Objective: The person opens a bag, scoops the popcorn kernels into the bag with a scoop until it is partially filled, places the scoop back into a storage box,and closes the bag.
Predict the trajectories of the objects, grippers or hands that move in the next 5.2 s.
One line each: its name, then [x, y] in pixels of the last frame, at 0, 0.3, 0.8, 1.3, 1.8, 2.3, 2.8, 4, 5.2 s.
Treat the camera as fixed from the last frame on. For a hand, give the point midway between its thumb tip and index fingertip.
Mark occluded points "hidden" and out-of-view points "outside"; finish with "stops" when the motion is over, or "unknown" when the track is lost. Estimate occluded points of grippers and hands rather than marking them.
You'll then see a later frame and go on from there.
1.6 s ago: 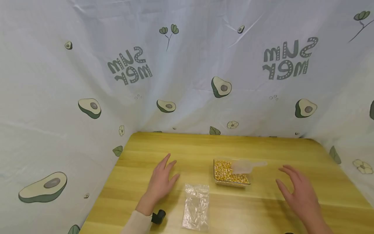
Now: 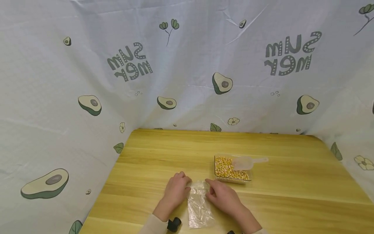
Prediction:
clear plastic zip bag: [200, 204] [201, 207] [200, 202] [202, 193] [207, 181] [209, 178] [210, 178] [211, 178] [208, 175]
left hand: [197, 187] [199, 187] [206, 181] [207, 173] [213, 175] [216, 177] stops
right hand: [213, 190] [213, 189] [213, 183] [216, 180] [219, 173] [218, 174] [217, 175] stops

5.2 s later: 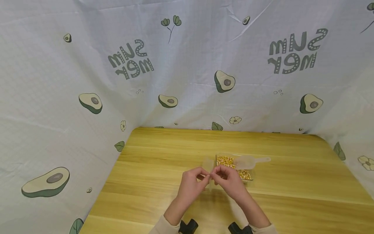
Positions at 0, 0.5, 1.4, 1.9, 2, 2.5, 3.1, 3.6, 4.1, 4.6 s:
left hand: [218, 178] [217, 178] [218, 178] [217, 178] [217, 177] [216, 171] [214, 171] [213, 173] [218, 176] [217, 175]

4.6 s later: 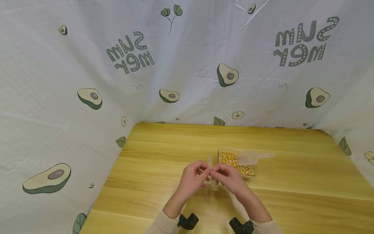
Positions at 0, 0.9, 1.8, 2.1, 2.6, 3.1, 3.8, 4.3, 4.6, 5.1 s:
clear plastic zip bag: [213, 175] [209, 172] [208, 168] [208, 166] [209, 164] [208, 169] [210, 171] stops
left hand: [219, 172] [208, 173] [211, 171] [207, 171] [207, 172] [215, 167] [214, 168] [211, 168] [211, 171] [213, 171]
right hand: [218, 176] [226, 173] [220, 170] [226, 168] [227, 168] [223, 168] [221, 165] [221, 168] stops

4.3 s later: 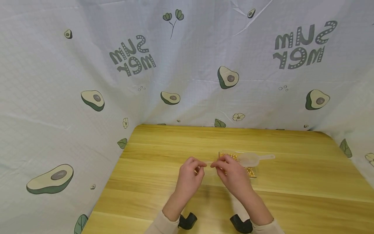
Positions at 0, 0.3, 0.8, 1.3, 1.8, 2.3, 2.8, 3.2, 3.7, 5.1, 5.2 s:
right hand: [222, 169] [223, 170] [223, 170] [223, 168] [223, 167] [223, 167] [225, 164] [253, 156] [271, 160] [267, 168] [267, 168]

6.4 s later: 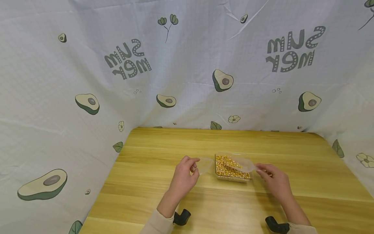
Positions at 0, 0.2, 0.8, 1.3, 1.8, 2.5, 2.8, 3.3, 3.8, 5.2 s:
translucent plastic scoop: [243, 165] [244, 165] [245, 162] [238, 159] [226, 160] [221, 162] [221, 162] [222, 161] [230, 158] [253, 165]
right hand: [265, 169] [266, 169] [269, 167] [262, 161] [250, 162] [244, 162] [243, 163] [243, 163] [254, 159] [273, 166]

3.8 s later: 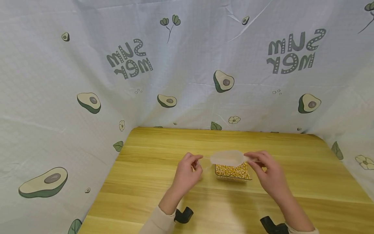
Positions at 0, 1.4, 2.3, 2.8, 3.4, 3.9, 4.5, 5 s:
translucent plastic scoop: [230, 158] [253, 165] [246, 166] [246, 166] [244, 166] [244, 167] [242, 166] [244, 164]
right hand: [254, 160] [273, 167] [264, 168] [265, 166] [263, 168] [263, 169] [264, 169] [267, 167]

